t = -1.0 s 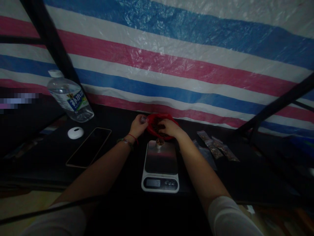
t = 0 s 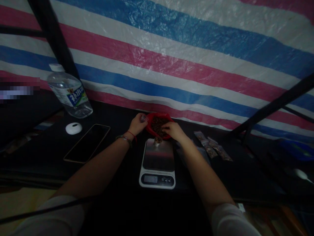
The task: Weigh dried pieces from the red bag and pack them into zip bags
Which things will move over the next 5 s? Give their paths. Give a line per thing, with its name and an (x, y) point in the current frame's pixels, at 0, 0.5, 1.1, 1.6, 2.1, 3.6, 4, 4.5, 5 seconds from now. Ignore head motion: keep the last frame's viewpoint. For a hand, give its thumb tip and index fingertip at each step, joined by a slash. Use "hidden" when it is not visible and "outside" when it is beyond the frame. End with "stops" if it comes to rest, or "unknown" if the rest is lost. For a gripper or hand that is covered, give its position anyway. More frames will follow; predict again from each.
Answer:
small metal cup: (158, 140) (158, 140) (158, 140) (158, 140) (158, 140) (165, 130) (166, 131) (166, 131) (180, 133)
small clear zip bag: (143, 118) (143, 118) (143, 118) (143, 118) (144, 118) (156, 128) (159, 132) (159, 131) (153, 125)
pinch of brown dried pieces: (162, 130) (165, 144) (164, 145) (165, 148) stops
left hand: (147, 122)/(146, 117) (148, 122)/(146, 117) (148, 122)/(146, 116) (148, 122)/(146, 117) (150, 122)/(146, 116) (161, 134)/(159, 124) (165, 140)/(163, 128) (165, 137)/(162, 128) (159, 129)/(156, 120)
right hand: (164, 131)/(160, 128) (165, 148)/(161, 146) (167, 146)/(165, 145) (171, 152)/(168, 150) (175, 136)/(171, 135) (165, 136)/(166, 126) (164, 136)/(167, 129) (167, 134)/(167, 126) (178, 136)/(175, 130)

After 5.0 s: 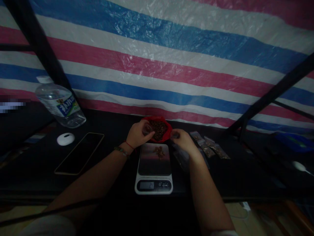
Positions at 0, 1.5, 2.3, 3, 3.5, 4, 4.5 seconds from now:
small metal cup: (175, 135) hidden hidden hidden hidden hidden (171, 141)
small clear zip bag: (147, 129) (150, 136) (150, 138) (151, 137) (150, 135) (146, 131) (147, 132)
pinch of brown dried pieces: (159, 152) (159, 151) (156, 139) (153, 137) hidden hidden hidden
left hand: (153, 133)/(150, 124) (154, 144)/(157, 131) (156, 146)/(159, 135) (154, 143)/(156, 136) (155, 142)/(155, 131) (153, 137)/(153, 128) (154, 137)/(154, 129)
right hand: (173, 139)/(170, 133) (160, 152)/(154, 152) (158, 141)/(153, 139) (156, 138)/(149, 137) (160, 134)/(151, 132) (154, 155)/(151, 153) (158, 158)/(152, 159)

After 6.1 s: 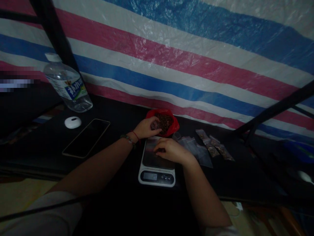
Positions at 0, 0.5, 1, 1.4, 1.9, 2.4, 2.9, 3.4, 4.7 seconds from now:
small clear zip bag: (155, 125) (160, 131) (164, 127) (169, 128) (165, 125) (167, 130) stops
left hand: (161, 131)/(160, 123) (164, 137)/(165, 130) (166, 138)/(167, 116) (167, 135)/(169, 128) (166, 133)/(167, 128) (166, 132)/(165, 132) (164, 125)/(162, 125) (165, 126)/(163, 127) (165, 126)/(164, 127)
right hand: (158, 153)/(153, 155) (165, 131)/(163, 130) (171, 129)/(169, 129) (175, 127)/(178, 118) (170, 128)/(169, 126) (172, 127)/(171, 126) (173, 126)/(171, 127) (174, 126)/(173, 127) (177, 126)/(171, 125)

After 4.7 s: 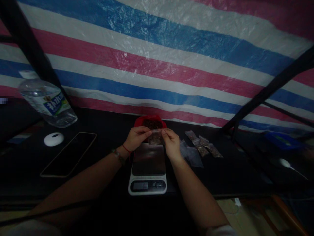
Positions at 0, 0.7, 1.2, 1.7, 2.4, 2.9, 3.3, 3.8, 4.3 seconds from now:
small metal cup: hidden (167, 140) (167, 140) (167, 140) (166, 139) (155, 126) (154, 130) stops
small clear zip bag: (156, 137) (192, 131) (189, 137) stops
left hand: (152, 132)/(151, 134) (144, 128)/(146, 125) (143, 131)/(148, 129) (125, 142)/(133, 141) (156, 138)/(153, 134) (152, 134)/(153, 134) (154, 135)/(154, 137) (150, 136)/(152, 134) (152, 130)/(156, 125)
right hand: (163, 132)/(158, 131) (197, 128)/(199, 126) (205, 163)/(202, 155) (218, 182)/(212, 176) (164, 141)/(162, 137) (153, 129)/(153, 122) (156, 130)/(154, 130) (154, 134)/(150, 133) (151, 134)/(150, 129)

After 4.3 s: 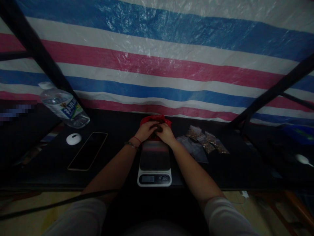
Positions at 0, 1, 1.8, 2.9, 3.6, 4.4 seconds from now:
small metal cup: (159, 129) (160, 128) hidden (154, 125) (153, 125) (158, 128)
left hand: (157, 128)/(160, 123) (157, 125)/(159, 121) (149, 122)/(146, 117) (157, 130)/(156, 123) stops
right hand: (156, 131)/(155, 126) (156, 131)/(156, 126) (154, 138)/(153, 133) (156, 123)/(152, 122) (155, 125)/(151, 124) (160, 128)/(156, 125)

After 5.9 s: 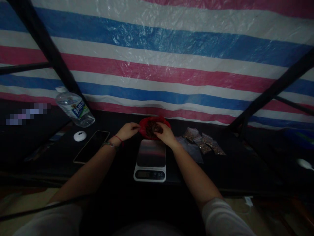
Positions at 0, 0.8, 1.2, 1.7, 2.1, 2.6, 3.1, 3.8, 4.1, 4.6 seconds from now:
small metal cup: (156, 129) (152, 144) stops
small clear zip bag: hidden hidden hidden hidden (174, 134) (158, 126) (153, 125) (154, 126) (152, 130) (153, 126)
left hand: (140, 129)/(142, 129) (146, 130)/(147, 129) (150, 127)/(153, 125) (149, 129)/(151, 128) (148, 128)/(151, 126) (150, 128)/(152, 124) (147, 126)/(149, 125) (154, 132)/(155, 128) (155, 135)/(155, 123) (149, 126)/(147, 116)
right hand: (155, 133)/(155, 123) (160, 136)/(159, 134) (172, 142)/(173, 138) (172, 143)/(169, 142) (175, 135)/(171, 132) (165, 122)/(164, 122) (159, 123)/(157, 121) (156, 127)/(154, 127) (153, 130)/(151, 129) (157, 127)/(154, 125)

